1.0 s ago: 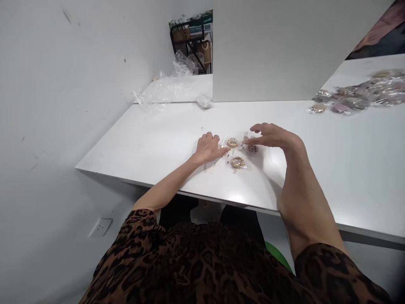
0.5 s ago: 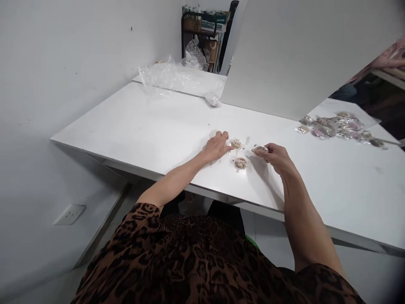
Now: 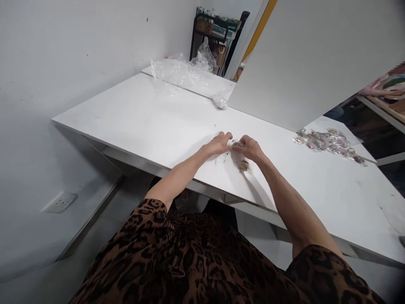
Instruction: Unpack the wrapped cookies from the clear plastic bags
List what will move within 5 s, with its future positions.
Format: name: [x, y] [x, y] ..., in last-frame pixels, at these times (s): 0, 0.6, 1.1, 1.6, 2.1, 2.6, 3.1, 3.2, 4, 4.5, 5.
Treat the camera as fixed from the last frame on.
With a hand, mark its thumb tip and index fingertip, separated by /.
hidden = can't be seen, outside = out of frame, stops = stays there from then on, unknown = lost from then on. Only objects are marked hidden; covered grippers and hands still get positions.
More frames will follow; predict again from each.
dark pink wrapped cookie: [237, 146] [273, 165] [296, 163] hidden hidden hidden hidden hidden hidden hidden hidden
golden wrapped cookie: [232, 144] [271, 167] [293, 166] hidden hidden hidden hidden hidden hidden hidden hidden
golden wrapped cookie: [244, 165] [244, 165] [250, 169] [249, 168] [255, 163] [317, 137] hidden hidden hidden hidden hidden
clear plastic bag: [220, 102] [220, 102] [220, 102] [220, 102] [220, 102] [220, 102] [220, 102] [220, 102] [224, 102] [236, 130] [235, 134]
left hand: [229, 147]/[231, 140] [256, 172]/[253, 164] [253, 174]/[255, 165] [253, 172]/[254, 164] [250, 180]/[266, 154] [256, 173]/[265, 152] [256, 162]/[262, 150] [256, 160]/[262, 149] [254, 142]/[259, 139] [237, 119]/[231, 120] [231, 121]/[237, 125]
right hand: [234, 148]/[241, 145] [267, 164]/[276, 159] [285, 161]/[290, 162] unknown

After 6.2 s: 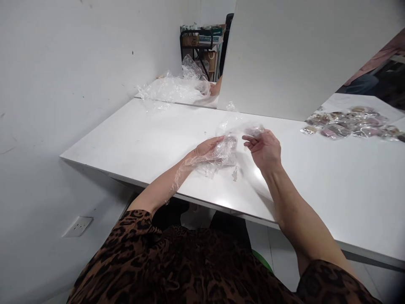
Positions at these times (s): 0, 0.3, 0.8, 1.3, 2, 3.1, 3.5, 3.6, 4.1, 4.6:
clear plastic bag: [218, 152] [214, 150] [209, 147] [214, 155] [219, 161] [222, 158] [221, 135] [222, 127] [224, 94] [242, 114]
pink wrapped cookie: hidden hidden hidden hidden [225, 131] [225, 142] stops
brown wrapped cookie: hidden hidden hidden hidden [234, 144] [232, 157] stops
right hand: [261, 124]/[257, 134] [259, 127]/[251, 123] [223, 162]/[220, 161] [225, 147]/[224, 152] [241, 141]/[243, 142] [242, 145]/[245, 137] [241, 142]/[245, 137] [245, 138]/[247, 135] [263, 126]/[252, 122] [262, 130]/[254, 131]

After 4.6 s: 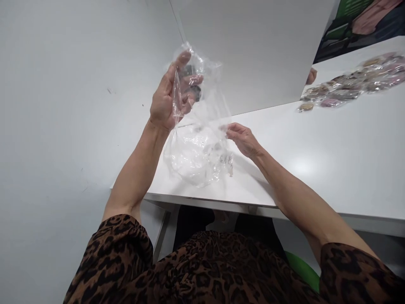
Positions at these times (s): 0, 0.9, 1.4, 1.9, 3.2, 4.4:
clear plastic bag: [197, 127] [202, 149] [171, 107] [195, 111] [190, 114] [190, 114]
clear plastic bag: [200, 127] [200, 127] [200, 127] [200, 127] hidden [210, 142]
left hand: [161, 70]/[171, 67] [194, 138]/[193, 141] [163, 109]/[160, 105] [189, 119]/[186, 116] unknown
right hand: [225, 130]/[226, 132] [217, 139]/[216, 136] [222, 145]/[219, 142] [224, 141]/[223, 139] [223, 142]/[225, 145] [219, 135]/[225, 145]

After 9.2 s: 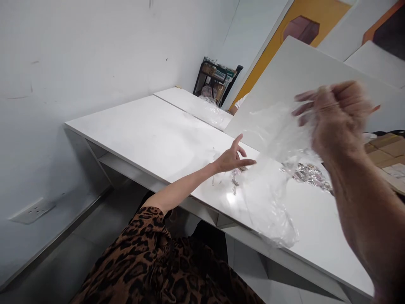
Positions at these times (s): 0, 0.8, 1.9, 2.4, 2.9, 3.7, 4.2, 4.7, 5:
pink wrapped cookie: [227, 164] [227, 164] [228, 156] [229, 151] [247, 190] [252, 174] [251, 177] hidden hidden
brown wrapped cookie: [239, 182] [239, 182] [239, 182] [239, 182] [239, 182] [239, 182] [239, 182] [249, 187] [290, 174]
clear plastic bag: [278, 160] [165, 96] [155, 111] stops
dark square wrapped cookie: [243, 167] [243, 167] [237, 174] [241, 170] [277, 188] [294, 177] hidden hidden hidden
pink wrapped cookie: [244, 172] [244, 172] [244, 172] [241, 176] [279, 189] hidden hidden hidden hidden
left hand: [257, 161]/[243, 133] [186, 91]/[174, 85] [229, 157]/[226, 159] [231, 150]/[229, 152] [251, 193]/[245, 192] [260, 174]/[247, 173] [258, 179]/[252, 167] [258, 194]/[260, 171] [259, 187]/[258, 170]
right hand: [323, 87]/[326, 96] [254, 159]/[257, 159] [234, 168]/[244, 172] [233, 170]/[242, 166] [265, 188]/[274, 179] [292, 171]/[297, 173] [262, 175]/[254, 176] [257, 184]/[253, 182] [293, 171]/[298, 173]

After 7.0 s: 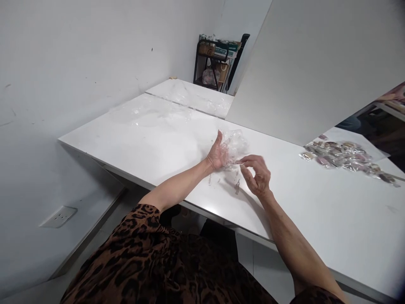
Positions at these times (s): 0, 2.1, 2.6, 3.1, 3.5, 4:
clear plastic bag: [233, 149] [229, 171] [240, 171] [251, 153] [256, 115] [198, 61]
left hand: [220, 129]/[241, 138] [237, 147]/[243, 146] [242, 131]/[245, 129] [265, 83]/[267, 87] outside/[300, 11] outside
right hand: [242, 165]/[242, 166] [241, 158]/[251, 145] [252, 151]/[250, 149] [250, 149]/[247, 152] [253, 149]/[250, 153] [249, 152]/[246, 155]

